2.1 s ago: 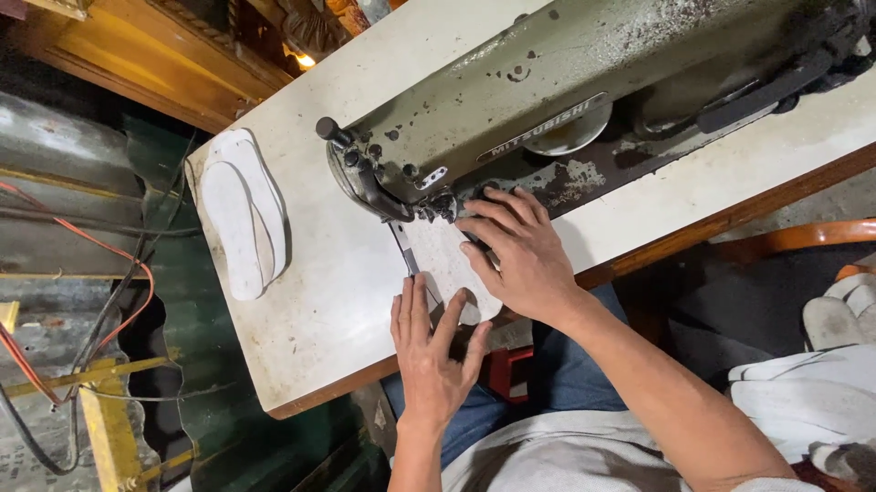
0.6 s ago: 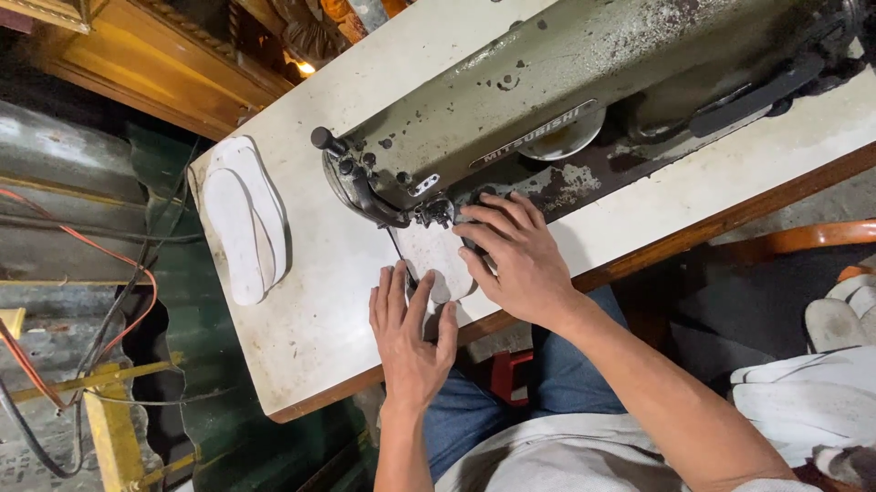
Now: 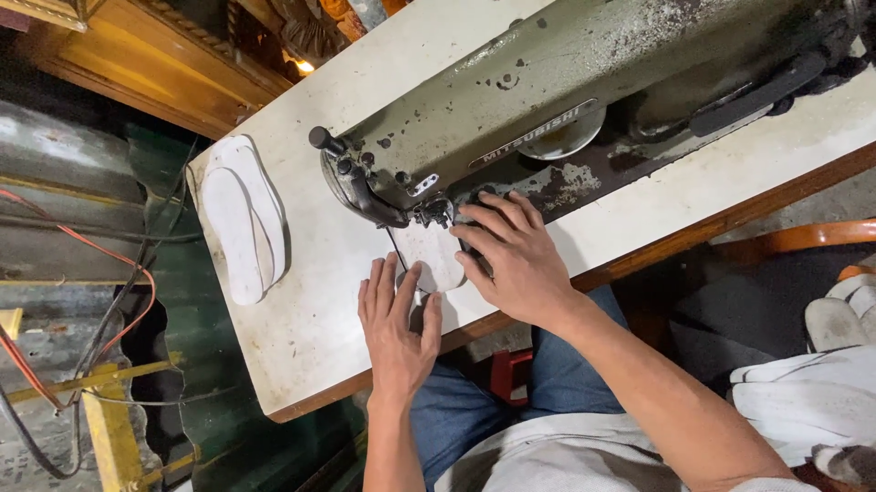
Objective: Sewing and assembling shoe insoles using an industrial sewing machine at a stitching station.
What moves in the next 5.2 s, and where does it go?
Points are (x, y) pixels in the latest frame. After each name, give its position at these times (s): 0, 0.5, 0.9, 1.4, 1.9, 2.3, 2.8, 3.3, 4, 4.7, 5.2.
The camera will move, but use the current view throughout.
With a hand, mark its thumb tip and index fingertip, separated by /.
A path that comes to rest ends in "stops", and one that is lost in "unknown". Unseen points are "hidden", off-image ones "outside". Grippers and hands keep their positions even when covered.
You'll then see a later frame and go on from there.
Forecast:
white shoe insole: (428, 245) (425, 243) (423, 241) (421, 239) (420, 235) (419, 232) (411, 228) (372, 175) (349, 230) (377, 266) (398, 276)
left hand: (434, 296)/(419, 266) (432, 287)/(413, 258) (428, 278)/(408, 249) (424, 269)/(401, 236) (419, 259)/(399, 227) (416, 253)/(400, 225) (390, 213)/(386, 183) (397, 214)/(394, 183) (395, 254)/(378, 232) (402, 290)/(392, 264) (418, 329)/(400, 303)
right hand: (457, 254)/(454, 231) (453, 257)/(452, 233) (448, 266)/(452, 232) stops

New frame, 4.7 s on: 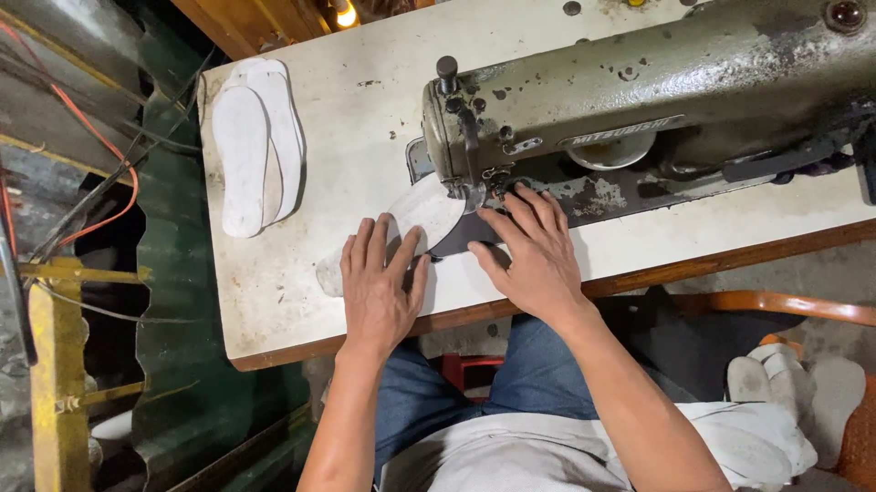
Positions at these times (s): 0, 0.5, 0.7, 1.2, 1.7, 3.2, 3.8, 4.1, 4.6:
white shoe insole: (404, 230) (424, 244) (430, 248) (447, 257) (466, 251) (467, 230) (464, 224) stops
left hand: (423, 259)/(418, 231) (432, 300)/(419, 271) (440, 313)/(425, 282) (435, 333)/(451, 303) (491, 321)/(497, 304) (496, 311)/(495, 294) (483, 299)/(486, 288) (479, 294)/(482, 282) (473, 287)/(477, 274)
right hand: (472, 245)/(482, 216) (471, 243)/(482, 215) (477, 243)/(484, 211) (480, 241)/(487, 211) (493, 233)/(489, 214) (486, 248)/(473, 239) (491, 245)/(483, 232) (493, 239)/(487, 225) (493, 236)/(487, 221)

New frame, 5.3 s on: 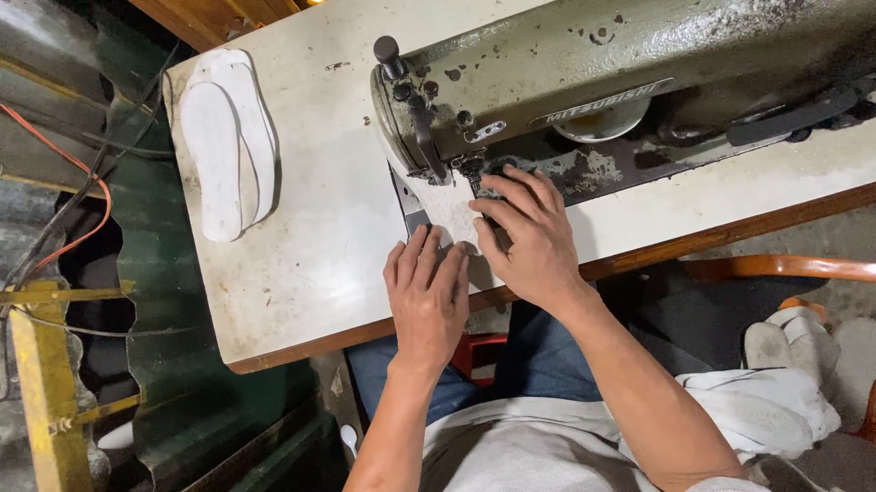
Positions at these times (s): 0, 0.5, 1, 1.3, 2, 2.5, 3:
left hand: (462, 259)/(465, 245) (459, 248)/(463, 236) (456, 236)/(459, 225) (454, 233)/(455, 224) (430, 220)/(423, 215) (410, 205)/(406, 185) (412, 172)/(403, 129)

